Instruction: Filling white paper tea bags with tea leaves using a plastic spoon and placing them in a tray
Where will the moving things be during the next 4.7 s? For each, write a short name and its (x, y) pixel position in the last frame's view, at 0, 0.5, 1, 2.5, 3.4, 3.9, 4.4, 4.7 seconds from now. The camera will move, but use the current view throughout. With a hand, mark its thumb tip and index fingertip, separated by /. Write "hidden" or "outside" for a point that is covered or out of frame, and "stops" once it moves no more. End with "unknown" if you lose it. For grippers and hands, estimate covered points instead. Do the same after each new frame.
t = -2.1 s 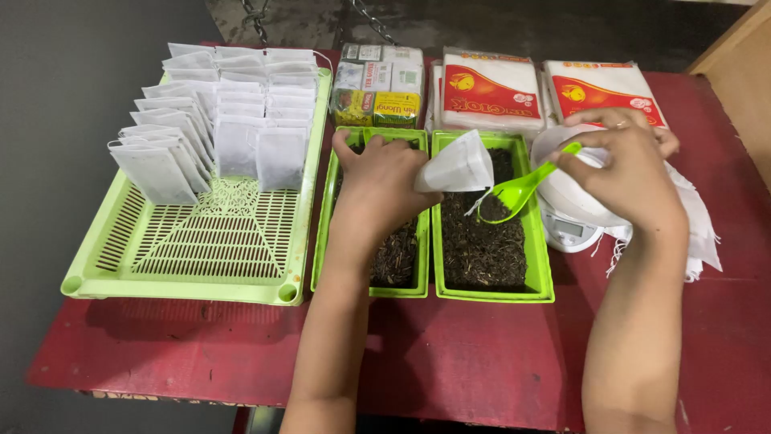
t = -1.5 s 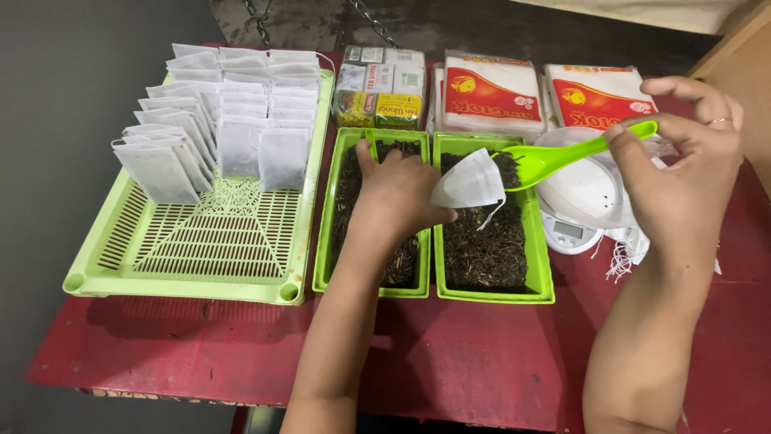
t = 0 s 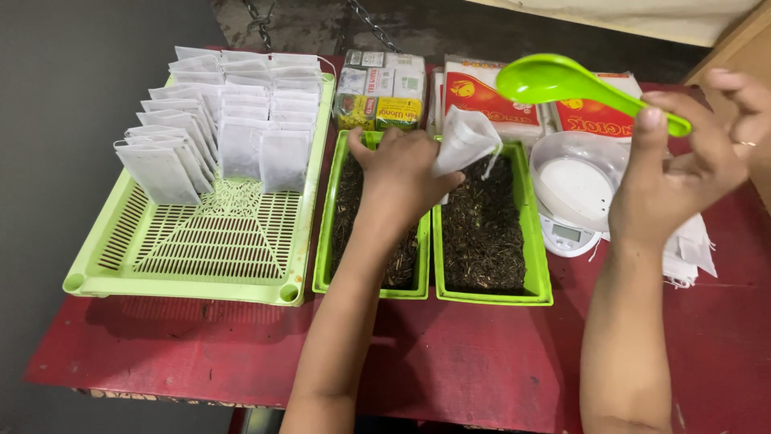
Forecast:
white paper tea bag: (464, 141) (460, 135) (483, 141) (511, 143) (518, 114) (521, 111) (506, 123) (527, 108)
green plastic spoon: (584, 88) (498, 193) (500, 200) stops
left hand: (461, 180)/(436, 169) (454, 174)/(431, 155) (478, 179)/(453, 163) (503, 195)/(491, 162) (500, 170)/(461, 177) (488, 170)/(480, 176) (509, 181)/(476, 162) (483, 173)/(475, 161)
right hand: (656, 102)/(649, 97) (518, 176)/(526, 172) (507, 178)/(507, 156) (555, 132)/(556, 127) (512, 167)/(510, 155) (513, 169)/(512, 153) (509, 175)/(507, 161) (528, 155)/(525, 151)

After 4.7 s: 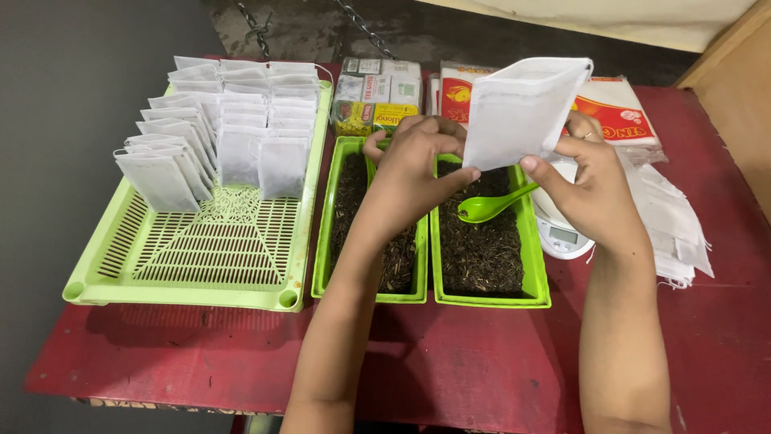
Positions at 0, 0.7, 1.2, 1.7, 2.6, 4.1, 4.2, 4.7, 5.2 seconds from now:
white paper tea bag: (522, 113) (490, 125) (501, 142) (508, 165) (491, 181) (494, 170) (494, 174) (490, 188) (497, 177)
left hand: (480, 177)/(471, 166) (491, 191)/(474, 142) (484, 185)/(458, 185) (510, 192)/(490, 151) (480, 166)/(483, 159) (483, 157)/(481, 152) (485, 159)/(484, 157) (493, 169)/(490, 167) (519, 212)/(506, 157)
right hand: (524, 160)/(520, 155) (502, 173)/(506, 169) (512, 171)/(512, 156) (509, 162)/(516, 162) (534, 149)/(534, 124) (520, 162)/(524, 148) (506, 168)/(504, 140) (502, 167)/(512, 161) (526, 160)/(529, 147)

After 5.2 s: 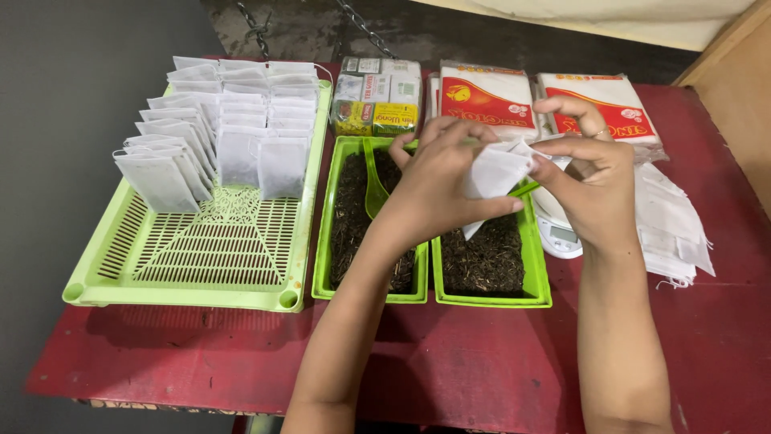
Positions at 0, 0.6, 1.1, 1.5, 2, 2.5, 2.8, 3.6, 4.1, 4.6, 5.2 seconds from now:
white paper tea bag: (496, 176) (515, 162) (505, 154) (497, 147) (500, 151) (500, 157) (500, 160) (492, 162) (453, 173) (477, 177) (481, 164)
green plastic spoon: (518, 193) (518, 193) (518, 193) (518, 193) (483, 198) (488, 198) (486, 209) (500, 197) (562, 159) (553, 142) (558, 130)
left hand: (519, 211)/(506, 156) (483, 208)/(462, 189) (480, 193)/(465, 172) (469, 189)/(454, 169) (467, 188)/(458, 170) (463, 192)/(455, 174) (464, 194)/(455, 175) (461, 194)/(447, 182) (414, 187)/(404, 185) (462, 216)/(435, 206) (481, 206)/(454, 198)
right hand: (525, 158)/(529, 145) (557, 148)/(557, 130) (583, 134)/(545, 123) (536, 181)/(547, 184) (516, 180)/(521, 176) (522, 179)/(524, 170) (510, 190)/(511, 172) (534, 151)/(537, 159) (635, 117)/(626, 139) (633, 116)/(627, 127) (655, 164)/(647, 137)

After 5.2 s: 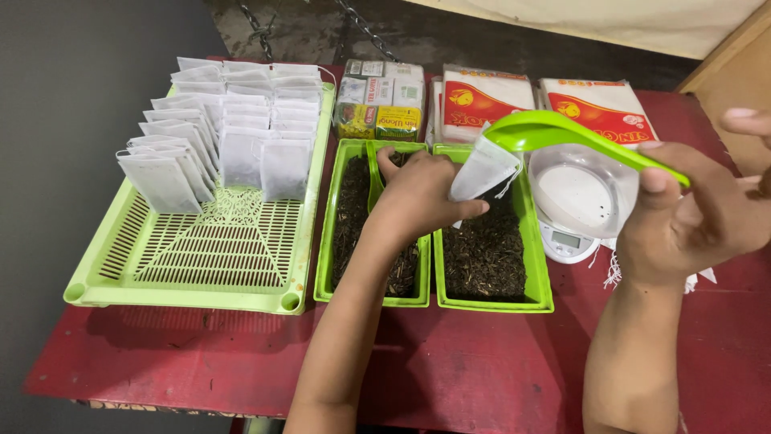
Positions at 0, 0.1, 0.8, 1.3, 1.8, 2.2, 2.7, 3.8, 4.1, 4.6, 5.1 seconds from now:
white paper tea bag: (484, 168) (483, 156) (470, 140) (501, 150) (516, 148) (506, 179) (520, 158) (522, 126) (532, 116) (530, 125) (520, 140)
green plastic spoon: (578, 137) (602, 123) (503, 201) (498, 210) stops
left hand: (484, 209)/(458, 201) (473, 199)/(450, 189) (458, 180)/(436, 156) (490, 187)/(467, 171) (496, 186)/(484, 158) (502, 187)/(496, 184) (506, 214)/(496, 167) (515, 181)/(497, 179) (497, 176)/(485, 176) (496, 180)/(474, 181) (507, 200)/(498, 174)
right hand: (661, 170)/(652, 143) (704, 156)/(676, 147) (539, 173)/(543, 174) (504, 203)/(511, 159) (546, 145)/(557, 146) (527, 174)/(522, 172) (560, 141)/(562, 142) (519, 180)/(514, 162) (529, 171)/(529, 161) (527, 176)/(524, 161) (518, 165)/(516, 164)

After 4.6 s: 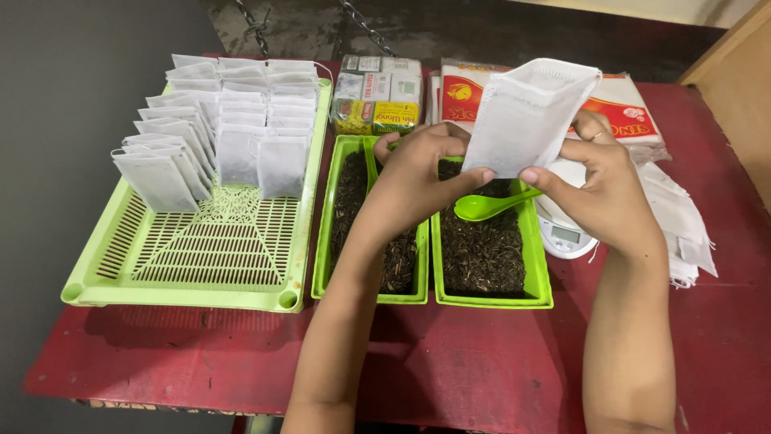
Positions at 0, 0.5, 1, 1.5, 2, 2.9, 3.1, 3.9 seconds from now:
white paper tea bag: (526, 119) (517, 135) (512, 133) (507, 137) (514, 149) (511, 181) (513, 180) (500, 187)
left hand: (493, 175)/(471, 177) (505, 196)/(495, 169) (514, 185)/(497, 173) (495, 159)/(495, 157) (499, 180)/(495, 170) (511, 164)/(502, 158) (510, 164)/(502, 154) (500, 163)/(500, 157)
right hand: (524, 171)/(522, 156) (515, 160)/(513, 160) (510, 160)/(511, 155) (506, 163)/(507, 155) (519, 163)/(517, 148) (510, 162)/(514, 154) (509, 164)/(530, 156) (518, 169)/(515, 155)

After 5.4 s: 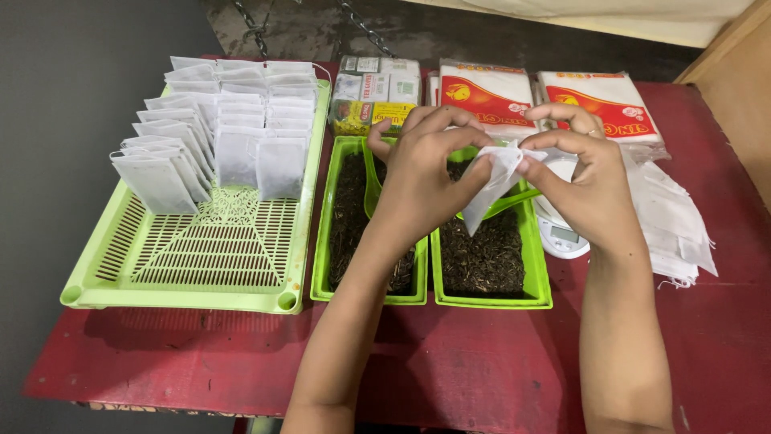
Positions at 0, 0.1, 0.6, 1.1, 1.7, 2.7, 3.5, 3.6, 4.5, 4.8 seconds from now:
white paper tea bag: (494, 181) (496, 184) (494, 185) (501, 184) (509, 172) (499, 150) (501, 154) (501, 154) (491, 158) (492, 161)
green plastic spoon: (506, 203) (506, 203) (506, 203) (506, 203) (506, 203) (497, 203) (478, 206) (478, 206) (513, 186) (519, 185)
left hand: (490, 161)/(491, 151) (498, 170)/(498, 155) (503, 161)/(498, 155) (505, 165)/(492, 165) (505, 222)/(494, 170) (469, 197)/(443, 186) (469, 199)/(450, 179) (469, 200)/(450, 177) (461, 201)/(437, 187) (461, 204)/(439, 188)
right hand: (516, 159)/(519, 153) (514, 161)/(517, 152) (509, 169)/(511, 159) (524, 157)/(526, 153) (544, 157)/(547, 148) (539, 191)/(547, 189) (509, 185)/(513, 166) (509, 187)/(512, 170) (553, 151)/(546, 158) (555, 150)/(554, 152)

